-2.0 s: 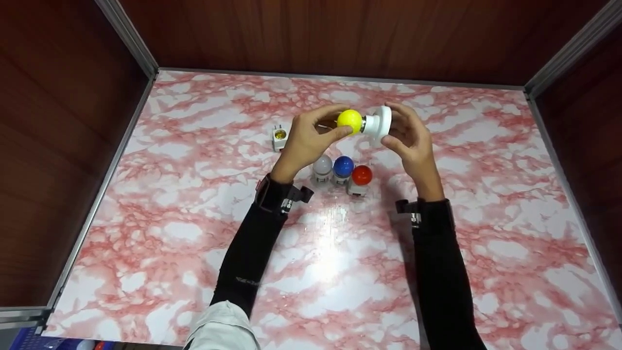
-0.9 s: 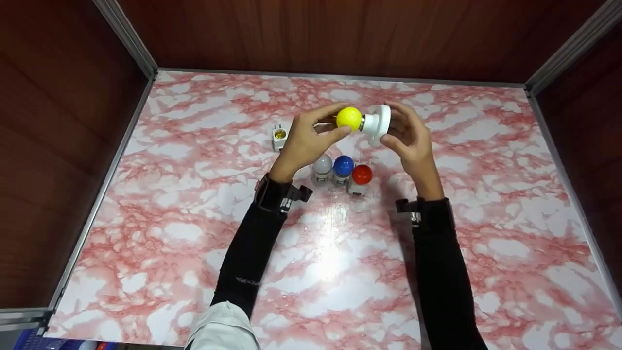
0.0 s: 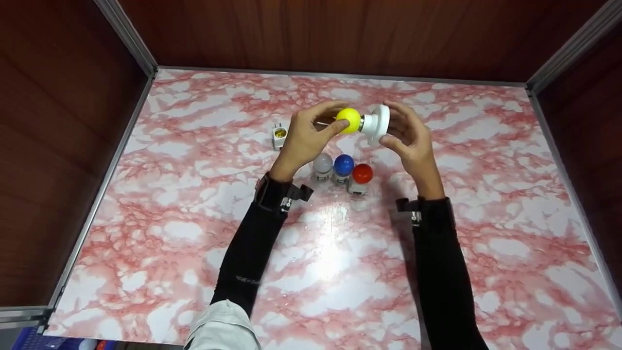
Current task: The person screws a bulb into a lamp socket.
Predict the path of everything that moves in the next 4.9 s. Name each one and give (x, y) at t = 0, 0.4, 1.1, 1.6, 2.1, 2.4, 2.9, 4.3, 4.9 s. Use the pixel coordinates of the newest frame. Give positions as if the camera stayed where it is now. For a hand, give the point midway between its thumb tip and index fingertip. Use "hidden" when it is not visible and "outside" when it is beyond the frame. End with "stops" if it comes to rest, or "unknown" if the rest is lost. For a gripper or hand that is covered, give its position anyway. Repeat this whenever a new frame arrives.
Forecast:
yellow light bulb: (349, 121) (349, 122) (349, 121) (348, 117) (347, 119) (348, 120) (347, 120) (358, 116) (388, 120)
round white lamp socket: (376, 123) (376, 125) (376, 125) (377, 123) (375, 124) (375, 125) (375, 126) (379, 131) (395, 141)
left hand: (353, 110) (352, 113) (353, 114) (351, 108) (350, 111) (351, 112) (351, 112) (329, 105) (303, 117)
right hand: (386, 116) (386, 115) (385, 114) (385, 118) (383, 119) (383, 119) (382, 119) (389, 125) (405, 142)

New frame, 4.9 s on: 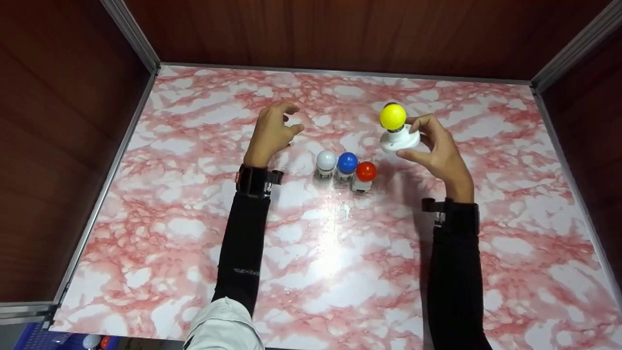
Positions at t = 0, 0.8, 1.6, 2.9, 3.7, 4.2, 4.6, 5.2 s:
yellow light bulb: (393, 118) (386, 151) (392, 160) stops
round white lamp socket: (399, 139) (395, 166) (389, 177) stops
square white plug-in socket: hidden (286, 133) (286, 135) (286, 133) (288, 131) (290, 130) (292, 125) (297, 117)
magenta light bulb: (391, 104) (391, 104) (391, 104) (391, 104) (392, 115) (394, 118) (403, 117) (418, 107)
left hand: (306, 114) (293, 126) (291, 134) (294, 132) (296, 131) (296, 130) (299, 124) (304, 116)
right hand: (409, 140) (406, 167) (394, 172) (402, 128) (396, 111) (399, 113) (409, 113) (420, 104)

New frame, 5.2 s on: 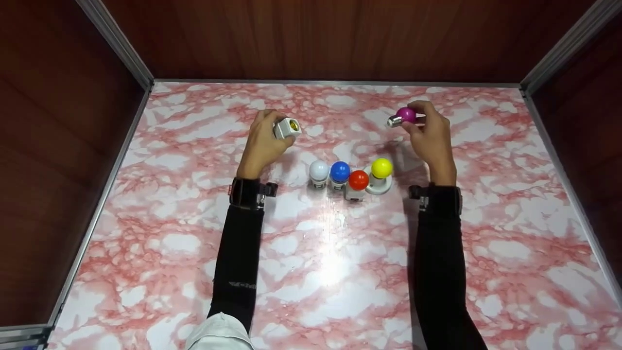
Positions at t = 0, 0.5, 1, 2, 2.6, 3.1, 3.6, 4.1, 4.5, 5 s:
square white plug-in socket: (288, 128) (294, 127) (299, 120) (309, 111) (321, 115) (330, 119) (332, 118) stops
magenta light bulb: (405, 116) (403, 119) (406, 116) (390, 113) (364, 117) stops
left hand: (295, 127) (302, 125) (307, 117) (312, 106) (325, 110) (333, 115) stops
right hand: (410, 112) (408, 114) (404, 109) (392, 110) (368, 114) (362, 115) (363, 116) (362, 117) (364, 115) (365, 111)

